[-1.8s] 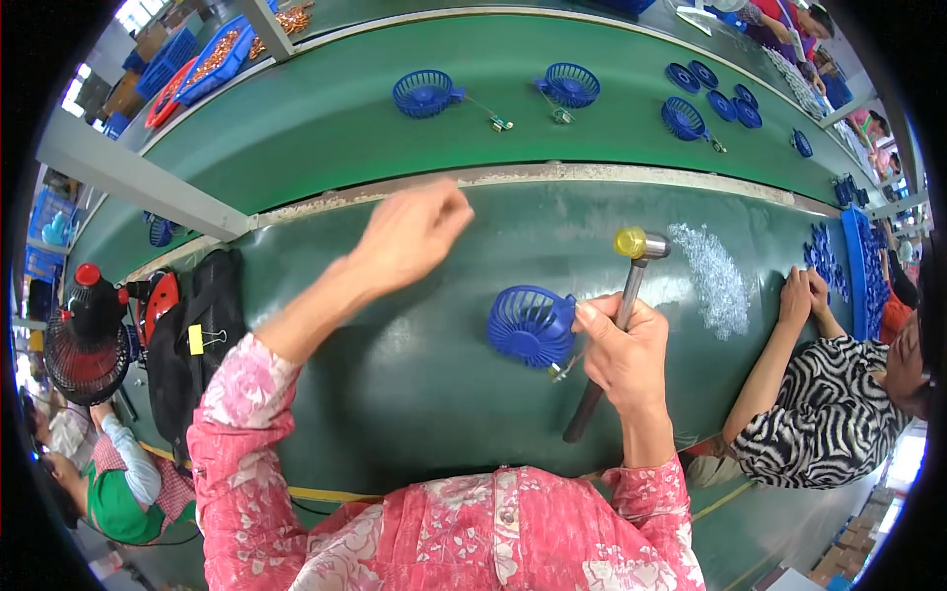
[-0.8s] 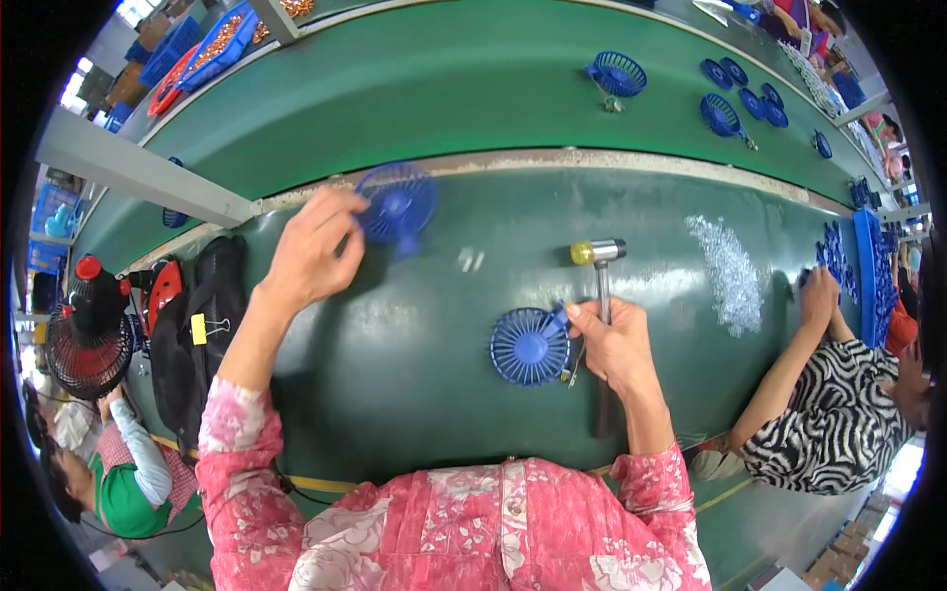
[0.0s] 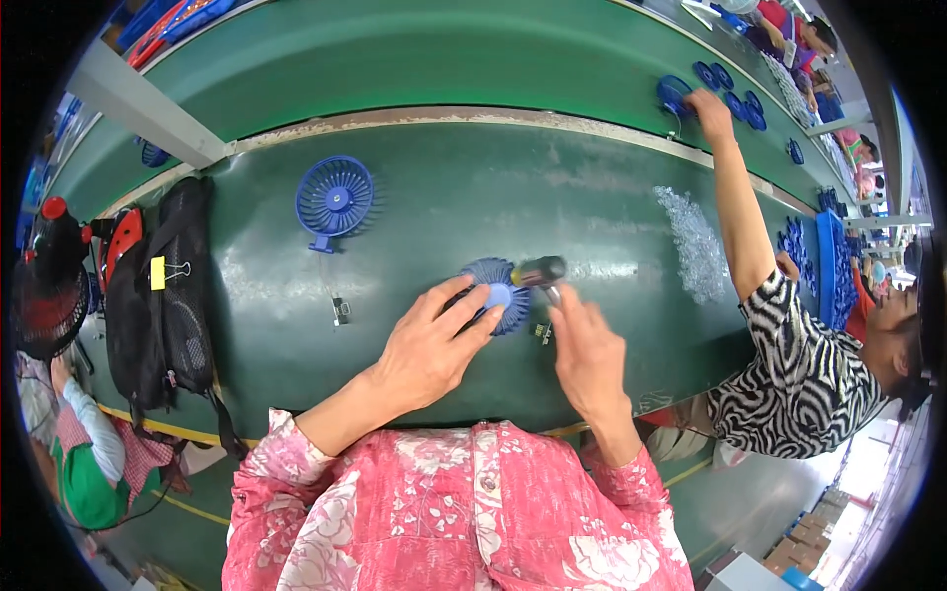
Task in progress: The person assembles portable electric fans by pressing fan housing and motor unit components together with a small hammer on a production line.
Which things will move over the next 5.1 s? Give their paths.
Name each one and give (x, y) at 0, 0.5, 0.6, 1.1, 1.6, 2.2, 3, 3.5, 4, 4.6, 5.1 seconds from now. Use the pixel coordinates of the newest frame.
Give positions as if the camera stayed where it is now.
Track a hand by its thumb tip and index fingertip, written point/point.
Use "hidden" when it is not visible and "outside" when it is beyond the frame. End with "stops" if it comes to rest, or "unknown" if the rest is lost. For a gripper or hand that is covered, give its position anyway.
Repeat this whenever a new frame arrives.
small hammer with yellow tip: (553, 298) (683, 290) (690, 283) (683, 270) (588, 273) (581, 278) (580, 297) (593, 289) (630, 274) (599, 241) (590, 240)
blue fan housing with wired circuit board: (496, 297) (546, 283) (552, 276) (533, 280) (546, 295) (547, 291) (533, 278) (528, 288) (432, 17) stops
blue fan housing with wired circuit board: hidden hidden hidden hidden (241, 96) (241, 96) (241, 96) (241, 96) (241, 96) (416, 102) (542, 246)
left hand: (474, 340)/(495, 312) (464, 341)/(477, 312) (469, 341)/(481, 309) (505, 337)/(490, 263) (501, 360)/(504, 275) (511, 360)/(512, 274) (513, 347)/(488, 262) (509, 305)/(493, 275) (353, 97)/(329, 72) (438, 188)/(419, 164) (495, 300)/(495, 276)
right hand: (571, 311)/(577, 284) (671, 286)/(674, 287) (678, 279)/(681, 280) (665, 270)/(668, 274) (573, 272)/(555, 280) (563, 276)/(541, 292) (548, 306)/(545, 307) (562, 294)/(555, 295) (596, 269)/(590, 262) (574, 238)/(555, 234) (567, 237)/(546, 238)

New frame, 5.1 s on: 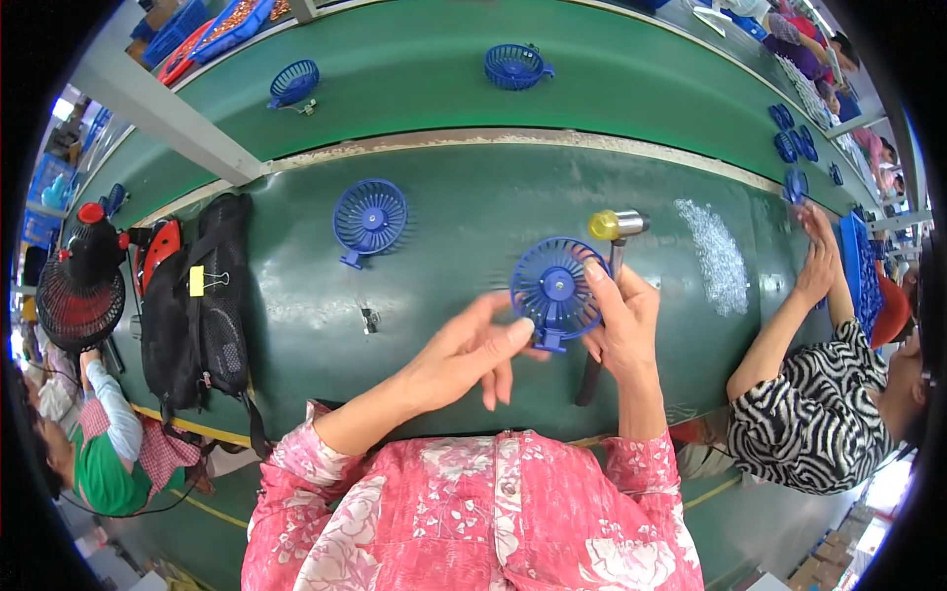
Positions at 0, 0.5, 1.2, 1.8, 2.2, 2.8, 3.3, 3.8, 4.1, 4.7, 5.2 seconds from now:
small hammer with yellow tip: (616, 266) (591, 247) (567, 312) (573, 310) (544, 326) (601, 292) (597, 276) (598, 311) (694, 296) (717, 266) (638, 280)
blue fan housing with wired circuit board: (559, 287) (542, 279) (519, 256) (514, 253) (527, 268) (533, 294) (537, 299) (547, 301) (544, 305) (549, 307) (550, 311)
left hand: (521, 325)/(524, 298) (527, 295)/(557, 311) (512, 284)/(535, 294) (509, 286)/(523, 279) (511, 294)/(525, 302) (508, 330)/(514, 332) (536, 344)/(551, 312) (536, 344)/(554, 314) (520, 352)/(540, 324) (519, 351)/(538, 323) (527, 343)/(532, 280)
right hand: (593, 264)/(575, 261) (566, 249)/(558, 257) (538, 322)/(541, 301) (562, 335)/(570, 304) (536, 336)/(537, 315) (559, 306)/(563, 301) (581, 284)/(590, 305) (615, 323)/(618, 302) (685, 292)/(683, 301) (710, 271)/(713, 277) (618, 289)/(612, 284)

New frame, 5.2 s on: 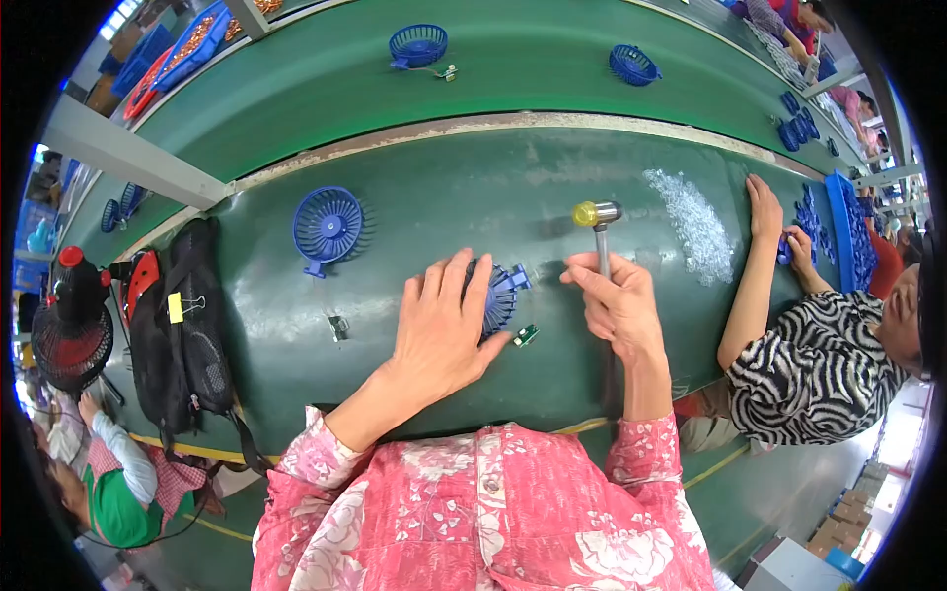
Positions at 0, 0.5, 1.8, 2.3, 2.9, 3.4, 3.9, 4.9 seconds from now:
small hammer with yellow tip: (604, 257) (562, 268) (558, 295) (562, 291) (573, 281) (505, 292) (545, 259) (513, 313)
blue fan housing with wired circuit board: (327, 225) (327, 225) (327, 225) (327, 225) (403, 269) (472, 309) (501, 302) (453, 260)
blue fan housing with wired circuit board: (491, 298) (485, 320) (477, 321) (475, 327) (365, 77) stops
left hand: (493, 334)/(488, 269) (496, 355)/(491, 280) (495, 349)/(474, 270) (492, 325)/(474, 277) (367, 183)/(341, 150) (462, 294)/(448, 247) (468, 316)/(481, 314) (458, 292)/(477, 289)
right hand: (583, 269)/(577, 265) (548, 272)/(531, 287) (528, 308)/(529, 306) (534, 302)/(534, 306) (545, 288)/(544, 278) (483, 302)/(486, 311) (530, 267)/(525, 287) (497, 344)/(499, 310)

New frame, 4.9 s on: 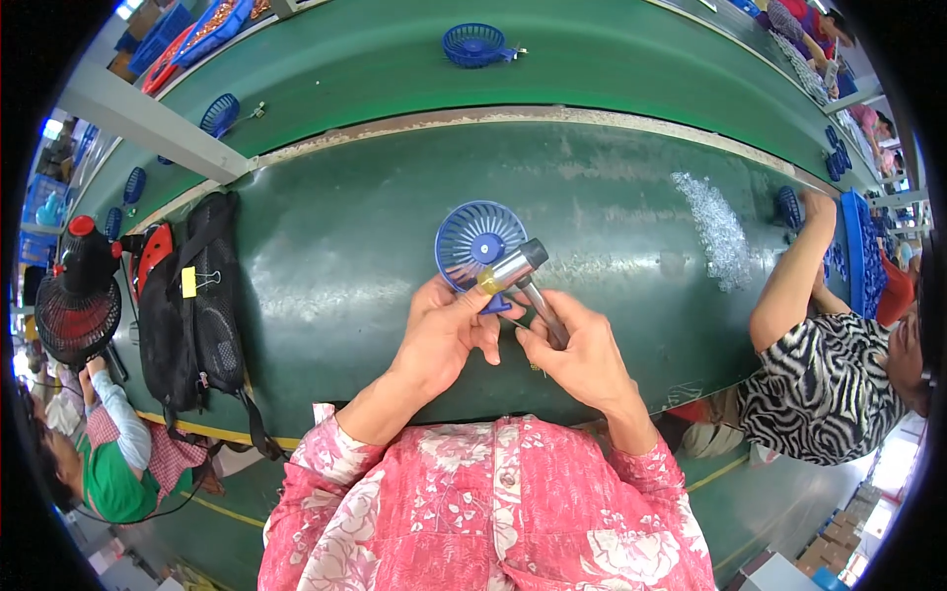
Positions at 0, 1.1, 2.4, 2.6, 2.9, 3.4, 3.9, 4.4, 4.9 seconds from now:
small hammer with yellow tip: (539, 306) (564, 296) (583, 244) (606, 249) (575, 274) (717, 266) (672, 246) (594, 251) (571, 260)
blue fan housing with wired circuit board: (481, 248) (485, 263) (509, 278) (495, 268) (497, 275) (491, 281) (490, 279) (499, 298) (506, 308)
left hand: (486, 281)/(504, 280) (487, 293)/(498, 298) (521, 329)/(527, 300) (512, 318)/(518, 289) (505, 324)/(513, 295) (488, 321)/(494, 299) (496, 315)/(499, 285) (508, 324)/(491, 252) (519, 338)/(506, 262)
right hand: (521, 337)/(525, 302) (539, 321)/(546, 303) (567, 260)/(585, 277) (605, 265)/(610, 247) (585, 288)/(584, 278) (707, 264)/(714, 269) (655, 253)/(657, 259) (566, 261)/(562, 265) (551, 263)/(536, 279)

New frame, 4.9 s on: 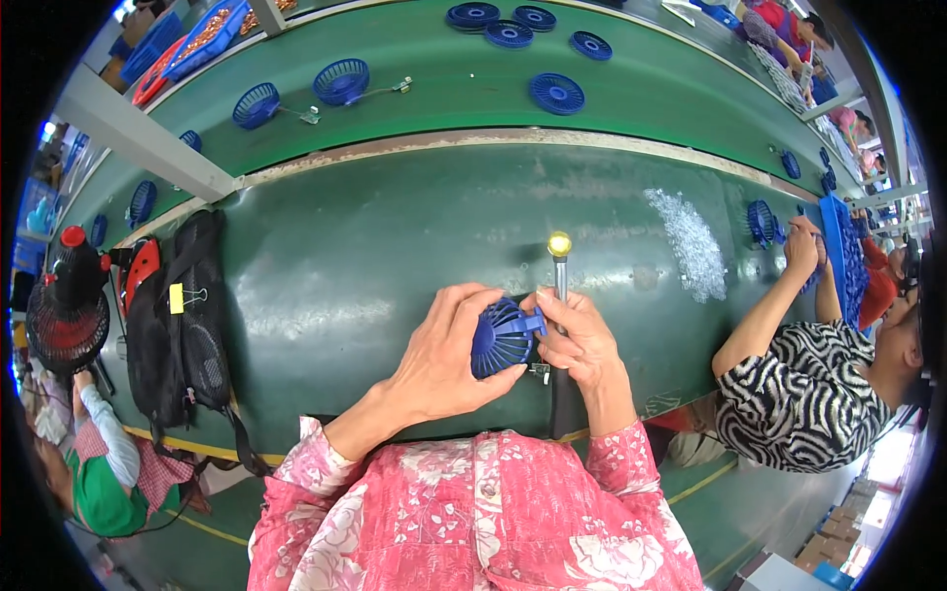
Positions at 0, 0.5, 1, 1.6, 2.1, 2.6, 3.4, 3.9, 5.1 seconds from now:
small hammer with yellow tip: (561, 290) (562, 294) (567, 294) (595, 285) (551, 312) (566, 291) (566, 243) (534, 235) (516, 320)
blue fan housing with wired circuit board: (502, 337) (492, 334) (476, 335) (465, 128) (471, 71) stops
blue fan housing with wired circuit board: (256, 105) (256, 105) (256, 105) (256, 105) (312, 82) (355, 127) (463, 289) (412, 275) (413, 272)
left hand: (511, 366)/(500, 292) (507, 359)/(487, 287) (498, 361)/(480, 291) (467, 179)/(460, 129) (354, 115)/(333, 79) (385, 207)/(394, 155) (480, 327)/(492, 303) (477, 299)/(504, 304) (460, 304)/(465, 294)
right hand: (542, 292)/(526, 308) (531, 314)/(519, 305) (527, 317)/(521, 306) (558, 289)/(556, 284) (521, 323)/(518, 324) (535, 297)/(527, 299) (536, 253)/(534, 254) (518, 242)/(514, 237) (500, 344)/(505, 333)

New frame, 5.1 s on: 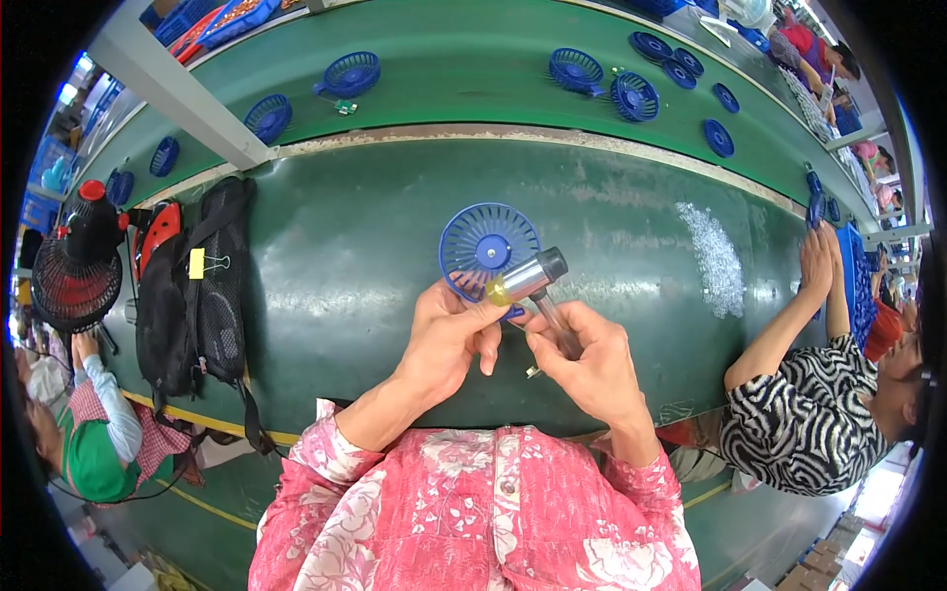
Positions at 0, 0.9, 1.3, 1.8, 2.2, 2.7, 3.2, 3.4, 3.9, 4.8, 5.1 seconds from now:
small hammer with yellow tip: (552, 316) (564, 313) (557, 323) (503, 346) (576, 277) (599, 280) (600, 268) (570, 257) (596, 287) (577, 300) (583, 293)
blue fan housing with wired circuit board: (490, 253) (493, 267) (499, 281) (499, 285) (491, 317) (488, 297) (477, 309) (481, 308) (499, 329) (497, 330) (501, 320)
left hand: (502, 294)/(505, 286) (501, 307)/(505, 300) (496, 316)/(506, 309) (483, 303)/(493, 334) (496, 364)/(493, 345) (499, 343)/(510, 317) (487, 352)/(491, 324) (497, 347)/(486, 294) (501, 359)/(495, 287) (511, 363)/(497, 285) (512, 356)/(491, 271)
right hand: (534, 338)/(540, 328) (541, 339)/(545, 327) (539, 344)/(547, 334) (507, 354)/(507, 331) (537, 301)/(536, 308) (593, 301)/(601, 276) (578, 274)/(587, 278) (563, 264)/(577, 267) (573, 298)/(562, 299) (555, 312)/(538, 305) (548, 312)/(545, 299)

